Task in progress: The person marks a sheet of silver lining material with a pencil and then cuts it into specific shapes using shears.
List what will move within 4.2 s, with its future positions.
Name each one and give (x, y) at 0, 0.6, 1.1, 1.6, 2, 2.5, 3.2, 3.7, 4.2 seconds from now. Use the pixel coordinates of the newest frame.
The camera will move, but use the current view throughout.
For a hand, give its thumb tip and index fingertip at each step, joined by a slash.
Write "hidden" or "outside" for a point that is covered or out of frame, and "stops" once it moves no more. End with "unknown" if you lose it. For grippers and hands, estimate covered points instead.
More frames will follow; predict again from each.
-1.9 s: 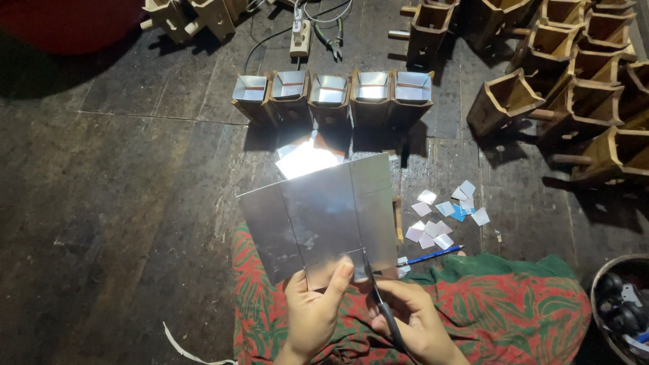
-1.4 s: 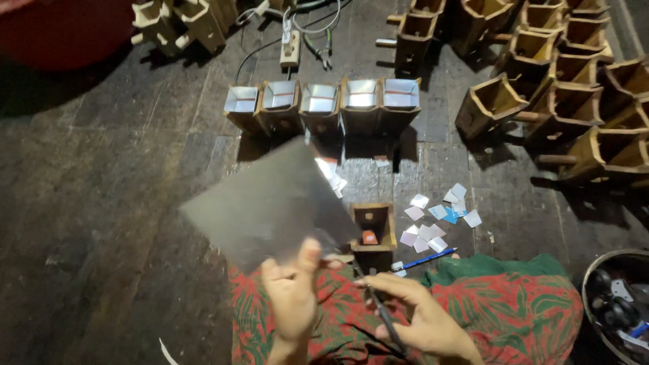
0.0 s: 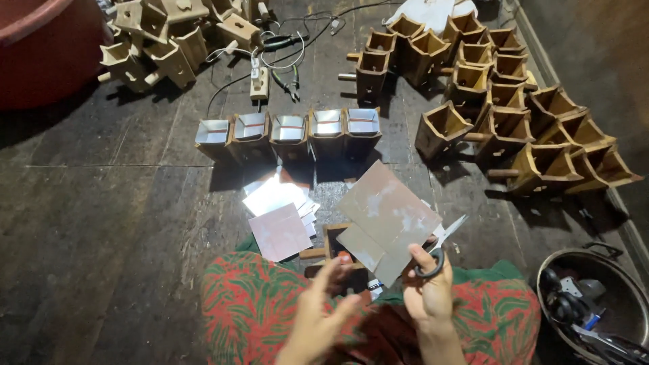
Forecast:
silver lining sheet: (388, 221) (317, 217) (325, 216) (336, 216) (332, 217) (336, 217) (350, 226) (321, 214) (334, 222)
black-handled shears: (435, 251) (377, 275) (363, 309) (363, 313) (362, 314) (359, 313) (364, 313) (359, 314) (377, 310)
left hand: (353, 296)/(335, 260) (314, 266)/(315, 258) (315, 269)/(305, 290) (322, 274)/(314, 294) (321, 275)/(314, 294) (321, 279)/(321, 283) (329, 285)/(329, 288) (314, 271)/(318, 277) (305, 267)/(309, 279)
right hand: (414, 247)/(430, 239) (370, 287)/(379, 253) (361, 326)/(352, 297) (364, 334)/(354, 304) (361, 334)/(354, 304) (366, 324)/(351, 302) (360, 330)/(353, 301) (357, 332)/(346, 299) (382, 328)/(367, 301)

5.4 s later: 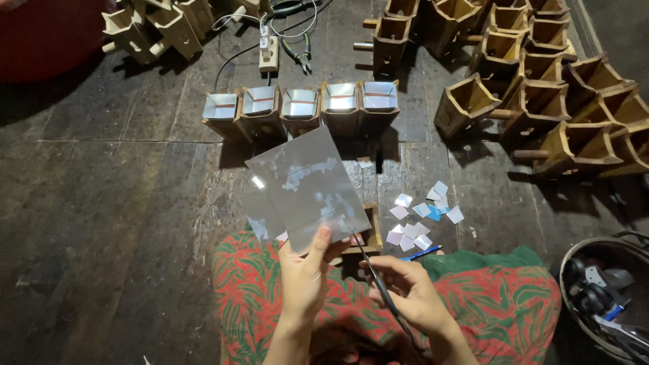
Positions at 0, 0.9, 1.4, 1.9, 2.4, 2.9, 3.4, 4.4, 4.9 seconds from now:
silver lining sheet: (306, 193) (315, 202) (315, 206) (318, 208) (317, 210) (334, 199) (339, 205) (339, 207) (345, 212)
black-handled shears: (375, 277) (370, 282) (368, 282) (372, 279) (369, 278) (377, 284) (368, 291) (363, 290) (365, 285)
left hand: (327, 228)/(333, 221) (337, 243)/(342, 243) (336, 246)/(343, 248) (342, 251)/(347, 258) (340, 249)/(345, 248) (316, 238)/(315, 233) (327, 249)/(323, 262) (325, 250)/(320, 272) (332, 256)/(326, 276)
right hand: (368, 294)/(365, 265) (364, 301)/(353, 271) (360, 297)/(350, 275) (362, 294)/(351, 265) (361, 296)/(349, 269) (372, 300)/(359, 273) (366, 312)/(352, 285) (358, 306)/(346, 279) (359, 304)/(349, 278)

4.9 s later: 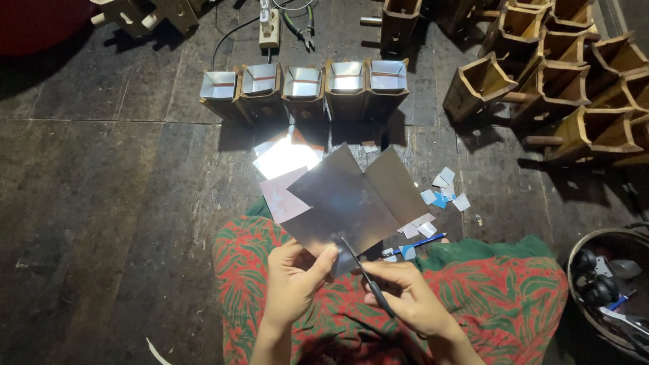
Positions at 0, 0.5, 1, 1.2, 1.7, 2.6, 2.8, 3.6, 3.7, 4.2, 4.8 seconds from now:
silver lining sheet: (350, 203) (376, 220) (379, 225) (339, 192) (333, 183) (306, 202) (305, 204) (303, 206) (303, 206) (316, 217) (307, 212)
black-handled shears: (368, 279) (376, 283) (383, 288) (378, 286) (473, 283) (381, 276) (372, 279) (368, 275) (369, 275) (374, 277) (373, 283)
left hand: (335, 249)/(329, 270) (353, 263)/(333, 270) (352, 260)/(344, 250) (330, 237)/(331, 233) (319, 228)/(304, 254) (334, 230)/(339, 227) (333, 234)/(338, 240) (333, 237)/(333, 257) (332, 238)/(339, 249) (346, 251)/(355, 260) (336, 242)/(344, 256)
right hand: (361, 297)/(352, 271) (371, 296)/(379, 280) (382, 304)/(368, 284) (376, 312)/(365, 275) (456, 292)/(457, 259) (371, 291)/(370, 262) (365, 295)/(360, 269) (363, 292)/(354, 263) (363, 292)/(353, 265) (372, 298)/(359, 270) (369, 300)/(356, 270)

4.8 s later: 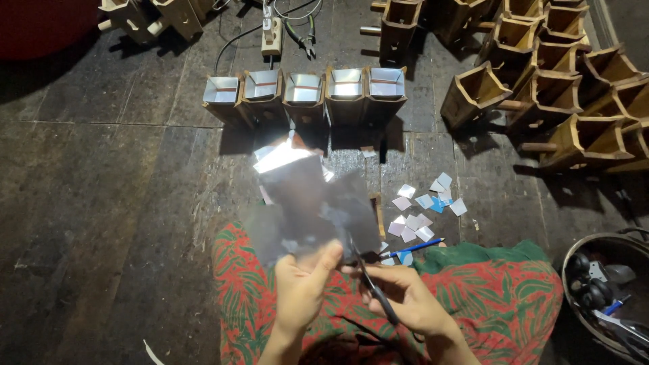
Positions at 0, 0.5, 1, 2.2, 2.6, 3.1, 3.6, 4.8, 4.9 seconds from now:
silver lining sheet: (307, 215) (321, 202) (335, 198) (344, 203) (346, 207) (331, 187) (323, 184) (325, 220) (325, 220)
black-handled shears: (372, 286) (368, 291) (366, 289) (369, 285) (375, 281) (369, 288) (429, 283) (380, 169) (397, 177)
unlined wooden box with peg: (378, 217) (378, 217) (378, 217) (378, 217) (378, 217) (378, 217) (378, 217) (350, 167) (345, 176)
left hand: (336, 245)/(343, 259) (317, 244)/(304, 244) (327, 245)/(312, 269) (333, 252)/(333, 255) (340, 256)/(342, 259) (323, 233)/(334, 240) (316, 223)/(330, 228) (321, 239)/(308, 217) (320, 238)/(305, 217)
right hand: (368, 302)/(355, 273) (363, 309)/(350, 282) (360, 306)/(347, 284) (359, 303)/(349, 280) (363, 302)/(353, 279) (360, 305)/(351, 276) (423, 293)/(424, 270) (380, 176)/(391, 172) (394, 179)/(409, 176)

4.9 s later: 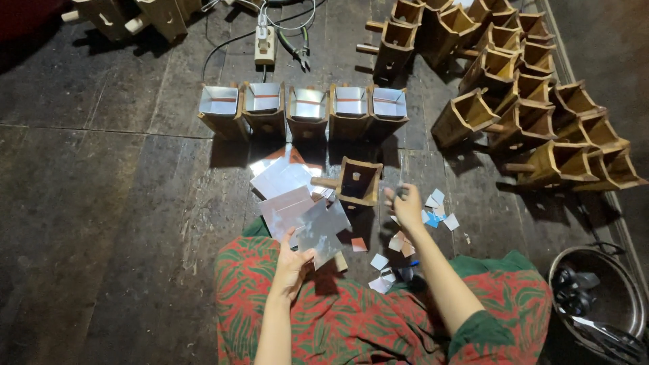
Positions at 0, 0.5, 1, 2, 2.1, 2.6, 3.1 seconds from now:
silver lining sheet: (317, 232) (298, 226) (294, 222) (324, 236) (330, 240) (346, 248) (332, 256)
black-handled shears: (398, 191) (422, 221) (434, 231) stops
small flat wooden block: (341, 262) (341, 262) (341, 262) (382, 253) (386, 252) (390, 258) (354, 265)
left hand: (313, 251)/(295, 228) (297, 249)/(280, 229) (293, 246)/(276, 226) (318, 260)/(299, 235) (324, 264)/(306, 237) (339, 263)/(324, 238) (318, 268)/(308, 248)
right hand: (385, 191)/(398, 186) (411, 232)/(424, 224) (347, 252)/(350, 235) (337, 257)/(346, 256) (363, 244)/(365, 238) (372, 235)/(369, 242) (344, 252)/(351, 258)

